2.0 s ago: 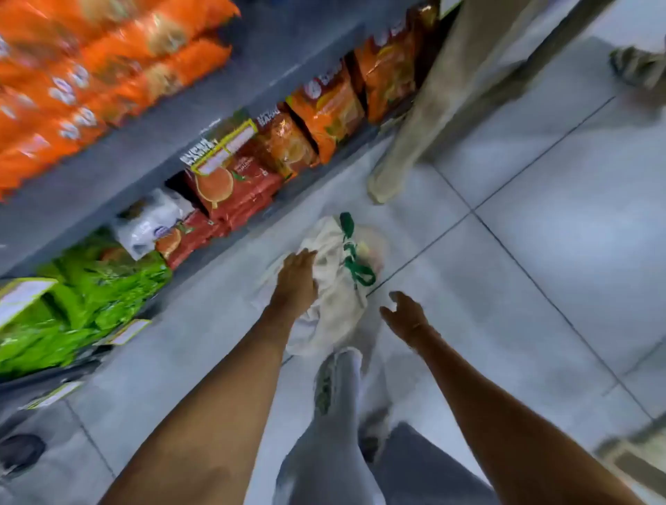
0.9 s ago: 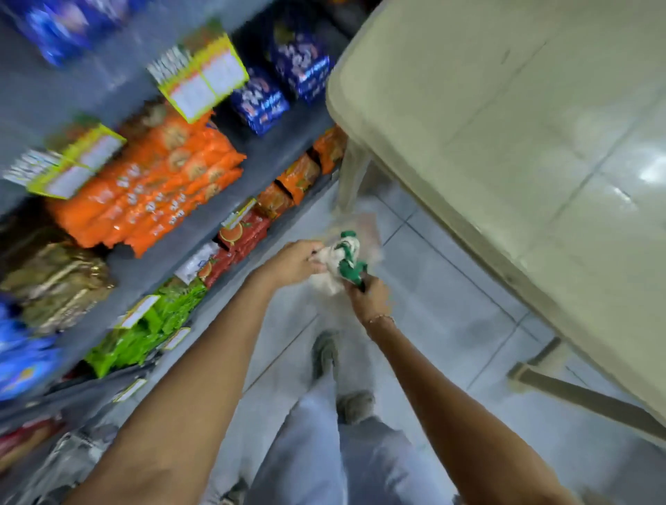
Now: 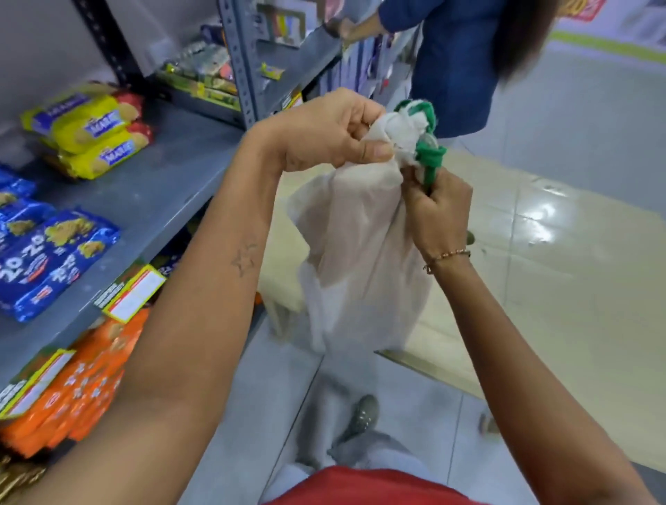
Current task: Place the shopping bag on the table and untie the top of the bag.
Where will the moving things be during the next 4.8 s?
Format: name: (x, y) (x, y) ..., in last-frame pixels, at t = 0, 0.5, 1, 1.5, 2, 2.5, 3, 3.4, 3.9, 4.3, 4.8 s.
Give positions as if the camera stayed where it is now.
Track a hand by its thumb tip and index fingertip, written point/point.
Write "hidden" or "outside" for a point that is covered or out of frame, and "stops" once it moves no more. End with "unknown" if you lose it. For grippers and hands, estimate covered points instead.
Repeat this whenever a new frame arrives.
white cloth bag with green handles: (362, 245) (409, 200) (385, 221) (381, 213) (389, 221) (389, 216) (394, 228) (400, 225) stops
left hand: (399, 156)/(399, 156) (437, 129)/(444, 120) (385, 194)/(382, 188) (404, 139)/(404, 136) (411, 183)/(421, 172) (435, 198)/(431, 190) (391, 184)/(383, 185) (398, 164)/(390, 167) (424, 175)/(421, 177) (436, 191)/(430, 182) (425, 164)/(424, 165)
right hand: (408, 166)/(410, 195) (456, 133)/(448, 128) (417, 190)/(410, 180) (418, 180)/(417, 181) (430, 169)/(431, 166) (442, 168)/(446, 172) (489, 181)/(486, 196) (508, 181)/(497, 192) (510, 175)/(500, 186) (508, 172)/(495, 186) (459, 180)/(458, 179)

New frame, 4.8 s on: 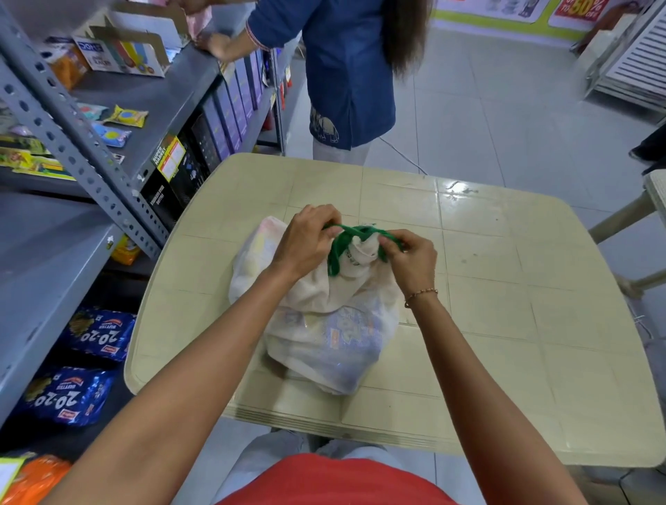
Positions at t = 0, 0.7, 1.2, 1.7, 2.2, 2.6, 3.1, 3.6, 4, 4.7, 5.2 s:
left hand: (336, 228)/(335, 229) (330, 230)/(332, 213) (354, 254)/(359, 245) (329, 254)/(330, 249) (353, 243)/(350, 241) (351, 232)/(347, 231) (302, 201)/(312, 209) (278, 214)/(284, 222) (325, 226)/(315, 225) (337, 230)/(325, 224) (322, 232)/(322, 210)
right hand: (378, 239)/(378, 237) (396, 236)/(386, 238) (373, 232)/(367, 239) (407, 224)/(405, 232) (390, 212)/(392, 220) (380, 224)/(395, 225) (364, 255)/(366, 257) (394, 249)/(392, 246) (383, 230)/(381, 232) (356, 248)/(358, 217) (337, 263)/(339, 260)

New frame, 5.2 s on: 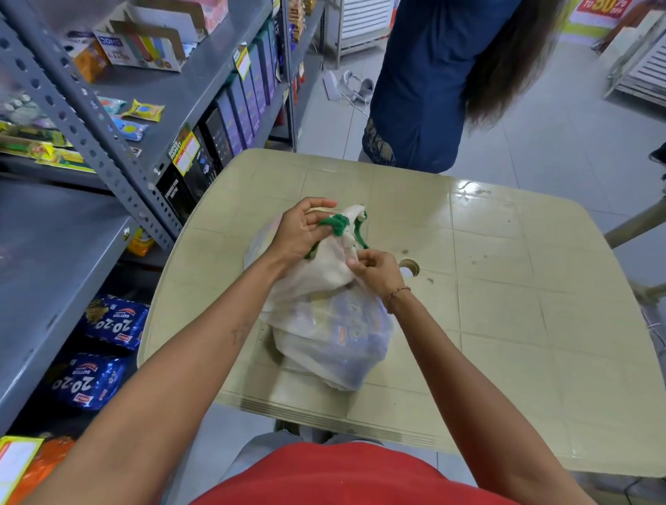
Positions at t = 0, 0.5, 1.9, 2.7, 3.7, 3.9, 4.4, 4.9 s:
white cloth bag with green handles: (325, 307) (319, 302) (315, 312) (303, 323) (307, 312) (308, 315) (305, 317) (298, 322)
left hand: (333, 229)/(334, 207) (265, 207)/(273, 218) (369, 248)/(347, 278) (320, 230)/(294, 257) (250, 203)/(266, 210) (277, 211)/(278, 242) (318, 223)/(331, 229) (284, 182)/(286, 142)
right hand: (347, 261)/(349, 258) (367, 256)/(375, 257) (351, 246)/(359, 261) (340, 331)/(346, 302) (391, 245)/(380, 237) (364, 235)/(361, 235) (349, 205)/(334, 226) (339, 252)/(335, 235)

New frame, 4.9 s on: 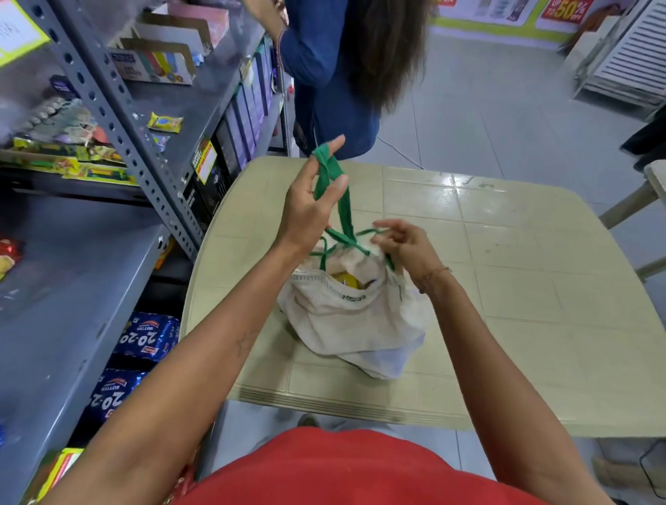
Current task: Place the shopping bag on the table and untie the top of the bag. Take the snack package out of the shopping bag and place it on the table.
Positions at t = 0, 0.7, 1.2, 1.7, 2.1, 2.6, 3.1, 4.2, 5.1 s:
white cloth bag with green handles: (352, 310) (365, 283) (370, 301) (366, 303) (359, 299) (352, 296) (355, 297) (342, 299) (342, 299)
blue 20-20 biscuit pack: (375, 304) (375, 304) (375, 304) (375, 304) (375, 304) (375, 304) (389, 291) (403, 298) (499, 356)
left hand: (342, 176)/(343, 139) (242, 170)/(258, 163) (392, 195)/(411, 187) (384, 217)/(397, 231) (288, 271)/(293, 285) (371, 299)/(342, 269) (329, 277)/(336, 249) (368, 290)/(373, 329) (480, 354)/(456, 343)
right hand: (378, 244)/(373, 228) (494, 197)/(518, 166) (405, 186)/(395, 180) (469, 184)/(460, 185) (460, 225)/(456, 214) (393, 312)/(397, 295) (400, 296)/(419, 300) (417, 268)/(418, 278) (523, 342)/(531, 344)

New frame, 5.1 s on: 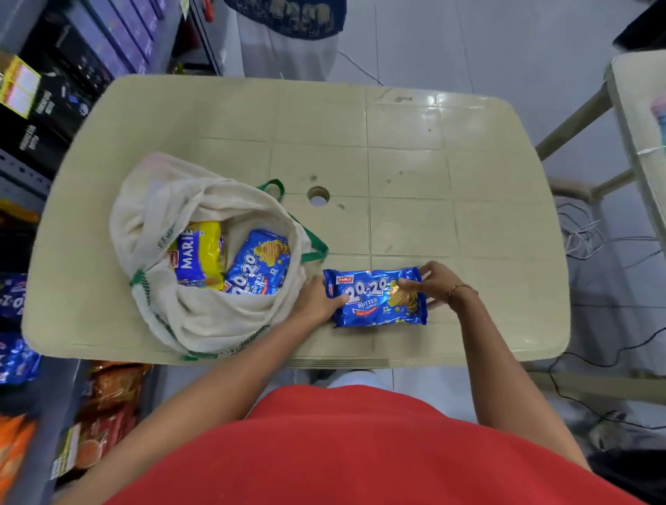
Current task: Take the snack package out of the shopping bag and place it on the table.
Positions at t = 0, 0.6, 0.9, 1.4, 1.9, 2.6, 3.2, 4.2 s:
white cloth bag with green handles: (208, 255) (208, 255) (208, 255) (208, 255) (208, 255) (208, 255) (221, 239) (214, 239)
blue 20-20 biscuit pack: (257, 266) (255, 267) (251, 285) (251, 265) (259, 233) (388, 172) (397, 229) (377, 236)
left hand: (349, 297)/(331, 286) (257, 281)/(257, 288) (214, 300)/(225, 324) (216, 281)/(223, 299) (237, 248)/(220, 251) (369, 158)/(341, 151) (335, 247)/(331, 223) (334, 235)/(331, 223)
right hand: (395, 282)/(410, 282) (260, 249)/(265, 244) (252, 259)/(276, 251) (240, 246)/(259, 221) (287, 226)/(286, 195) (424, 170)/(431, 156) (428, 207)/(427, 214) (420, 222)/(422, 224)

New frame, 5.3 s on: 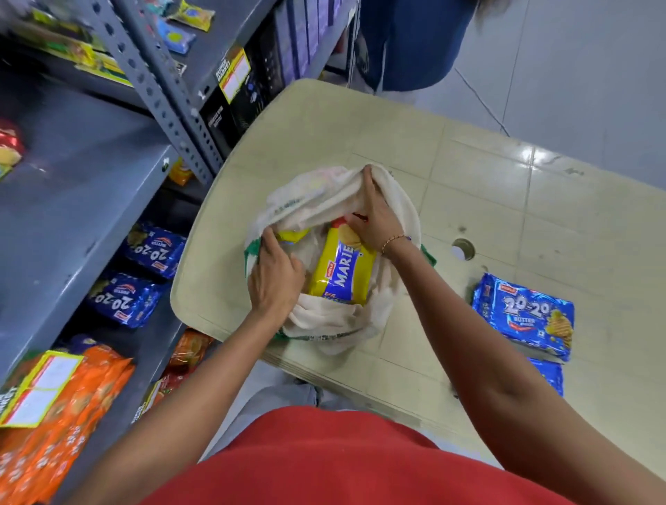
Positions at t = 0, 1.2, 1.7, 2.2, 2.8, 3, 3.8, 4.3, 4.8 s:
white cloth bag with green handles: (333, 255) (321, 281) (322, 277) (322, 277) (322, 277) (322, 277) (332, 271) (327, 286) (327, 286)
yellow Marie biscuit pack: (292, 235) (318, 238) (314, 243) (396, 256) (635, 402) (626, 416) (637, 424) stops
yellow Marie biscuit pack: (344, 263) (344, 263) (344, 263) (344, 263) (344, 263) (344, 263) (344, 263) (336, 298) (319, 218)
left hand: (288, 256)/(265, 227) (310, 233)/(304, 208) (266, 235)/(257, 262) (352, 226)/(352, 246) (639, 421)/(619, 409) (626, 439)/(621, 425) (347, 287)/(341, 285) (320, 317)/(318, 343) (292, 196)/(279, 217)
right hand: (347, 215)/(368, 171) (368, 205)/(365, 203) (326, 207)/(346, 217) (433, 242)/(444, 266) outside outside (395, 271)/(371, 265) (345, 260)/(367, 251) (355, 213)/(367, 227)

